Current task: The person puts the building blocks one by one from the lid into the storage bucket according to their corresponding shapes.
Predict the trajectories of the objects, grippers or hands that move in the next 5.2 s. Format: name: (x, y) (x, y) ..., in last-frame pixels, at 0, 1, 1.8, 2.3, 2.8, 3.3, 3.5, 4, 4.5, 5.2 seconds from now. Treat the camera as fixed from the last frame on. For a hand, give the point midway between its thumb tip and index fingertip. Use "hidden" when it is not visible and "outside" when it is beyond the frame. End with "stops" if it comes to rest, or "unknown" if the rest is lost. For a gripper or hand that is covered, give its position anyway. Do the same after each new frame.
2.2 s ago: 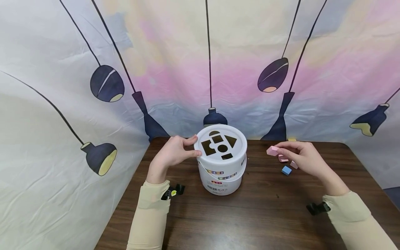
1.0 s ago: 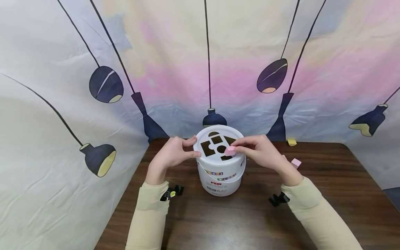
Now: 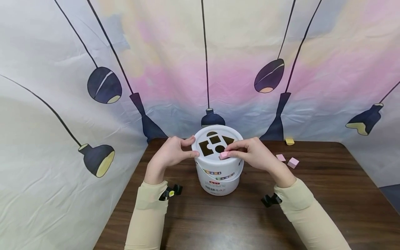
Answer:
right hand: (222, 154) (222, 153) (223, 153) (242, 144) (278, 146) (292, 157) (292, 159) (291, 161) stops

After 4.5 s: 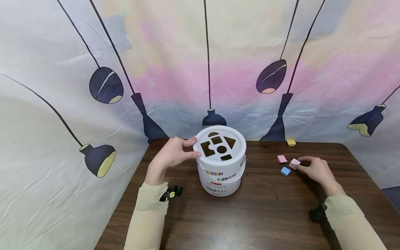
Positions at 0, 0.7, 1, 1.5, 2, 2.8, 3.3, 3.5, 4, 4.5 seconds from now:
pink cube block: (294, 164) (294, 163) (295, 163) (297, 163) (296, 152) (279, 138) (266, 131) (258, 130) (230, 132) (220, 135)
right hand: (293, 164) (293, 165) (294, 165) (296, 163) (294, 152) (278, 136) (265, 130) (256, 128) (227, 131) (217, 132)

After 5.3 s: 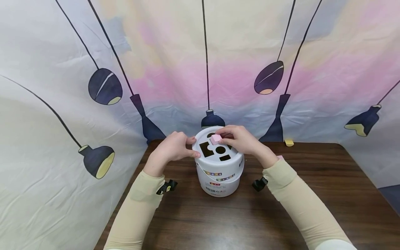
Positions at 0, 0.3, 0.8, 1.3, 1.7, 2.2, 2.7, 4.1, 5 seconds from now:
right hand: (212, 137) (212, 138) (213, 138) (213, 137) (238, 127) (274, 143) (281, 167) (282, 174) (283, 174)

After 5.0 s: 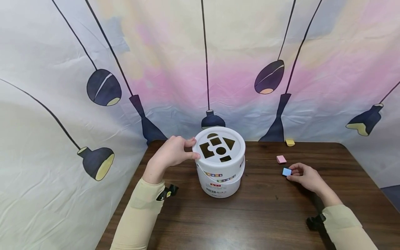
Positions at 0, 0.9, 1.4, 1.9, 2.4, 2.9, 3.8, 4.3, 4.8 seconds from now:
flat blue rectangular block: (287, 172) (288, 172) (288, 172) (288, 171) (281, 160) (272, 154) (255, 147) (247, 146) (232, 152)
right hand: (284, 174) (285, 173) (284, 171) (285, 169) (279, 159) (270, 154) (254, 147) (245, 146) (230, 150)

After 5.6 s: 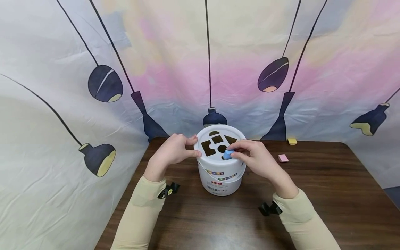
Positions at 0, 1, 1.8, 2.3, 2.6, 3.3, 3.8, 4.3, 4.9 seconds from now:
pink half-round block: (283, 158) (283, 158) (283, 158) (283, 158) (283, 158) (282, 159) (282, 158) (278, 156) (271, 146)
right hand: (224, 153) (226, 154) (253, 149) (274, 151) (276, 154) (276, 158) (277, 157) (273, 156) (268, 145)

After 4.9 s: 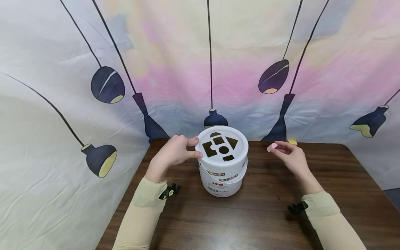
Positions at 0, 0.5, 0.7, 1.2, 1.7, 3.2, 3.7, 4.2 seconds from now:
pink half-round block: (273, 147) (260, 141) (255, 138) (238, 131) (223, 132) (217, 133) hidden hidden
right hand: (269, 146) (257, 141) (252, 136) (234, 131) (217, 132) (211, 133) stops

